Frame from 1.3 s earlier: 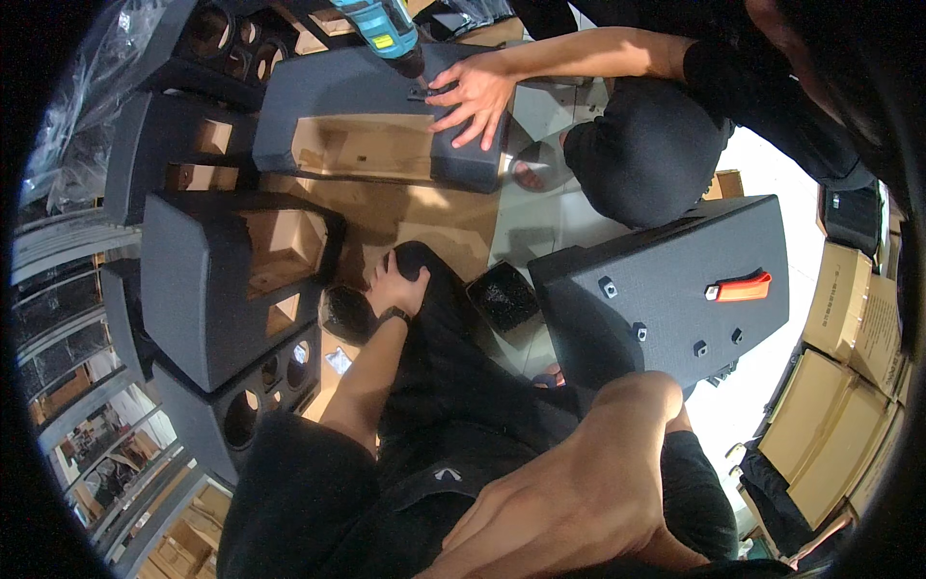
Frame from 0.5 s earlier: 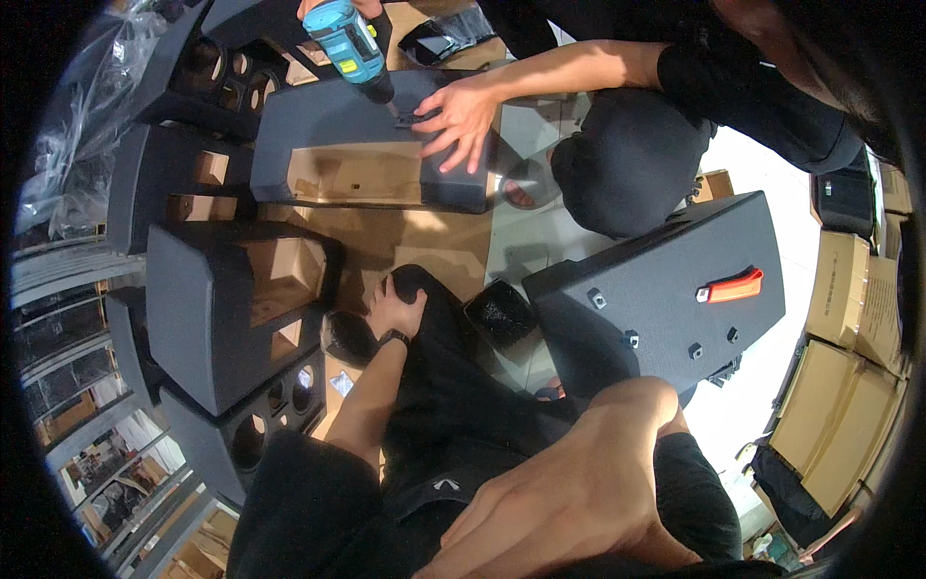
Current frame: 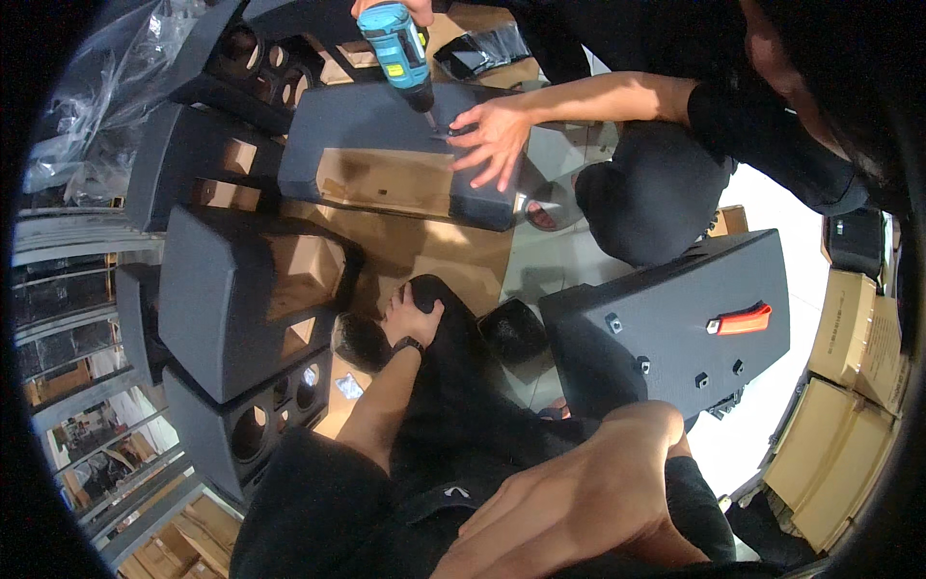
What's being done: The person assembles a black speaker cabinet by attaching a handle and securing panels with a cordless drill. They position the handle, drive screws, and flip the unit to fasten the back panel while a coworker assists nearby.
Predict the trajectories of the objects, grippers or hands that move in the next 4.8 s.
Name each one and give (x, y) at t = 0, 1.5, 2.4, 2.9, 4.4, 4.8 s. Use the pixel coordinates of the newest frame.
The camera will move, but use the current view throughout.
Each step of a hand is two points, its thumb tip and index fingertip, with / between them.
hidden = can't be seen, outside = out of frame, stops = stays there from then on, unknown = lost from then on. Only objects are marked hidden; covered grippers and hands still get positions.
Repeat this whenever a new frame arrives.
right hand: outside (721, 561)/outside (744, 556)/(448, 574) (738, 555)/(435, 557) (712, 566)/(425, 577) (711, 570)/(426, 578)

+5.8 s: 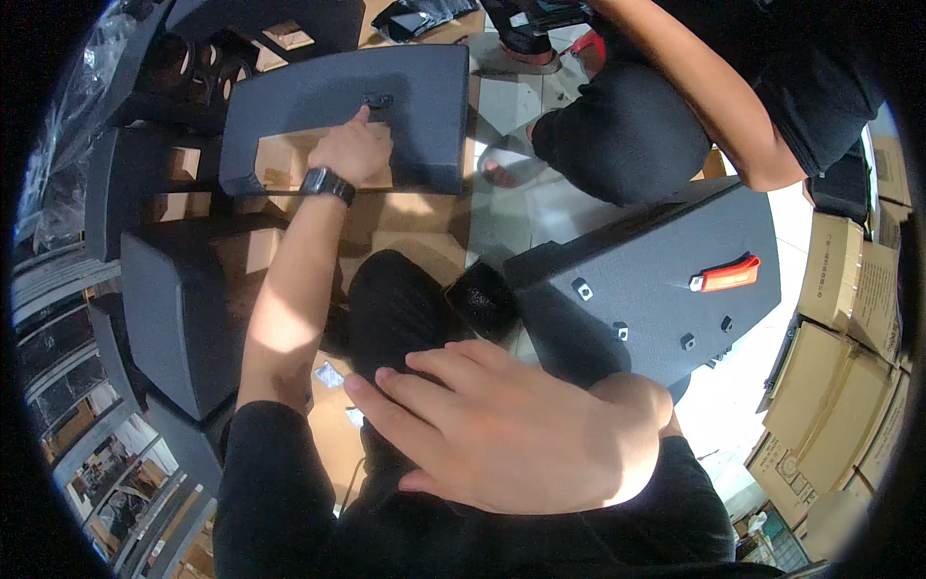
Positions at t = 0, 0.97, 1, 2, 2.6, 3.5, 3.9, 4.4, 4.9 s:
black strap handle with metal ends: hidden hidden hidden (735, 334) (668, 413) (578, 359) (507, 359) (465, 356) (405, 336)
left hand: (382, 139)/(364, 110) (577, 275)/(574, 220) (578, 273)/(573, 219) (578, 268)/(576, 220) (562, 251)/(552, 219) (512, 252)/(556, 223) (431, 273)/(480, 308) (400, 259)/(435, 296) (322, 280)/(356, 295)
right hand: (412, 482)/(365, 386) (472, 458)/(468, 383) (508, 474)/(499, 399) (716, 357)/(717, 353) (627, 443)/(607, 482) (575, 374)/(572, 432) (522, 392)/(522, 388) (491, 397)/(503, 382) (419, 374)/(444, 350)

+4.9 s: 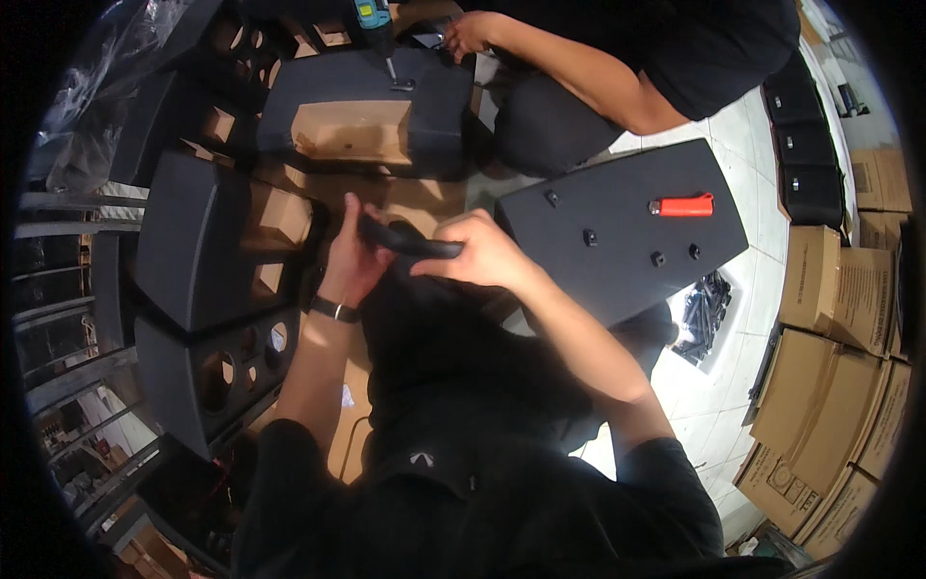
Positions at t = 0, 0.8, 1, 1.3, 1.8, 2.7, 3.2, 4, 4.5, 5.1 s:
black strap handle with metal ends: (408, 245) (402, 239) (404, 237) (405, 229) (403, 229) (403, 231) (403, 233) (402, 236) (398, 240) (390, 217)
left hand: (344, 195)/(370, 212) (409, 286)/(395, 260) (409, 280)/(396, 256) stops
right hand: (418, 270)/(441, 256) (422, 252)/(420, 229) (418, 248)/(417, 228) (415, 238)/(415, 221) (414, 240)/(417, 223) (415, 242)/(417, 225) (414, 245)/(414, 226) (414, 249)/(413, 229) (414, 252)/(412, 235) (402, 232)/(402, 211)

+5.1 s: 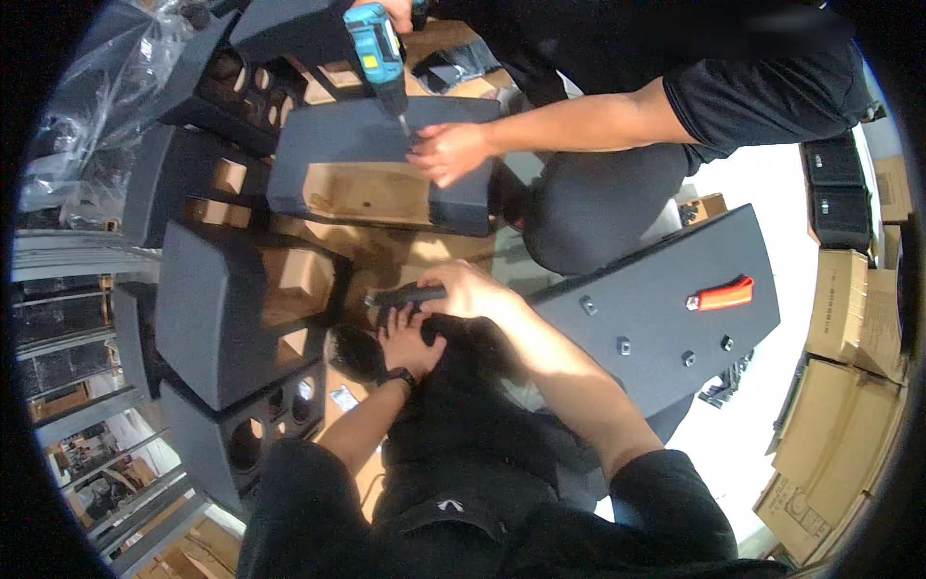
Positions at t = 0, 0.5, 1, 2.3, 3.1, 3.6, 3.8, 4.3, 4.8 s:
black strap handle with metal ends: (414, 295) (414, 293) (416, 297) (416, 295) (411, 277) (399, 259) (405, 256) (396, 224) (420, 234)
right hand: (426, 312)/(426, 287) (426, 310)/(424, 286) (430, 312)/(425, 289) (427, 312)/(425, 286) (425, 296)/(425, 275) (419, 279)/(433, 281) (421, 272)/(438, 279) (412, 259)/(420, 289) (418, 256)/(420, 297)

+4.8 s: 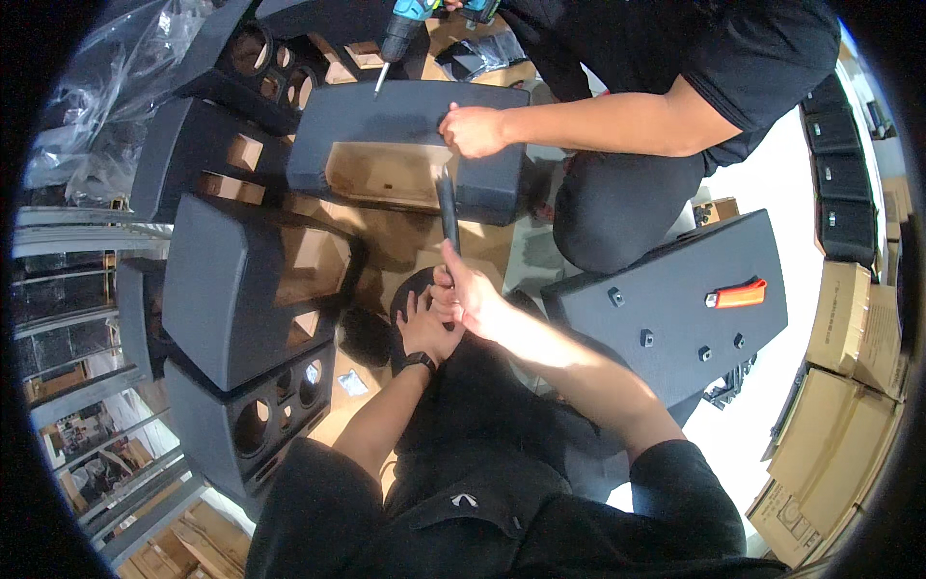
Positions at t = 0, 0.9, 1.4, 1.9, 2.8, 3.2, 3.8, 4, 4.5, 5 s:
black strap handle with metal ends: (449, 217) (391, 365) (391, 375) (392, 352) (404, 251) (417, 241) (381, 120) (393, 120) (395, 124) (402, 122)
left hand: (461, 322)/(442, 298) (457, 314)/(447, 301) (451, 307)/(442, 295) (455, 315)/(444, 302) (457, 322)/(438, 297) (368, 238)/(385, 227) (358, 115)/(360, 127) (372, 113)/(372, 124) (376, 115)/(375, 131) (374, 180)/(372, 187)
right hand: (446, 239)/(446, 280) (401, 326)/(425, 321) (401, 336)/(422, 328) (405, 317)/(429, 312) (440, 269)/(443, 265) (452, 263)/(457, 243) (450, 267)/(470, 230) (450, 268)/(468, 234) (446, 269)/(463, 241) (443, 270)/(456, 248)

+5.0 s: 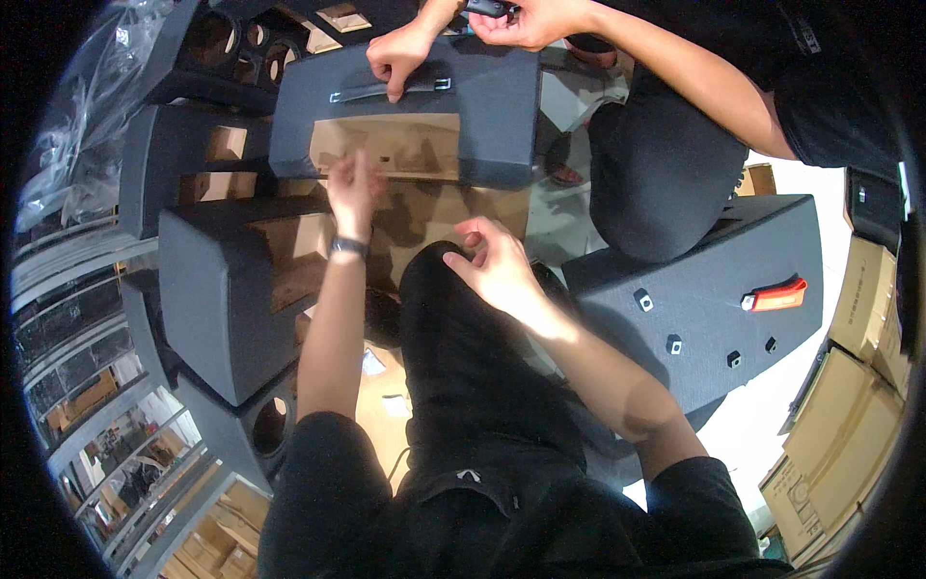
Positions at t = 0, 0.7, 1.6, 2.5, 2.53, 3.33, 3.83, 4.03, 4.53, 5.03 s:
left hand: (366, 157)/(366, 163) (459, 286)/(424, 262) (458, 284)/(422, 262) unknown
right hand: (448, 260)/(461, 232) (442, 268)/(453, 248) (439, 275)/(447, 256) (440, 287)/(446, 265) (440, 286)/(445, 264) (439, 291)/(445, 266) stops

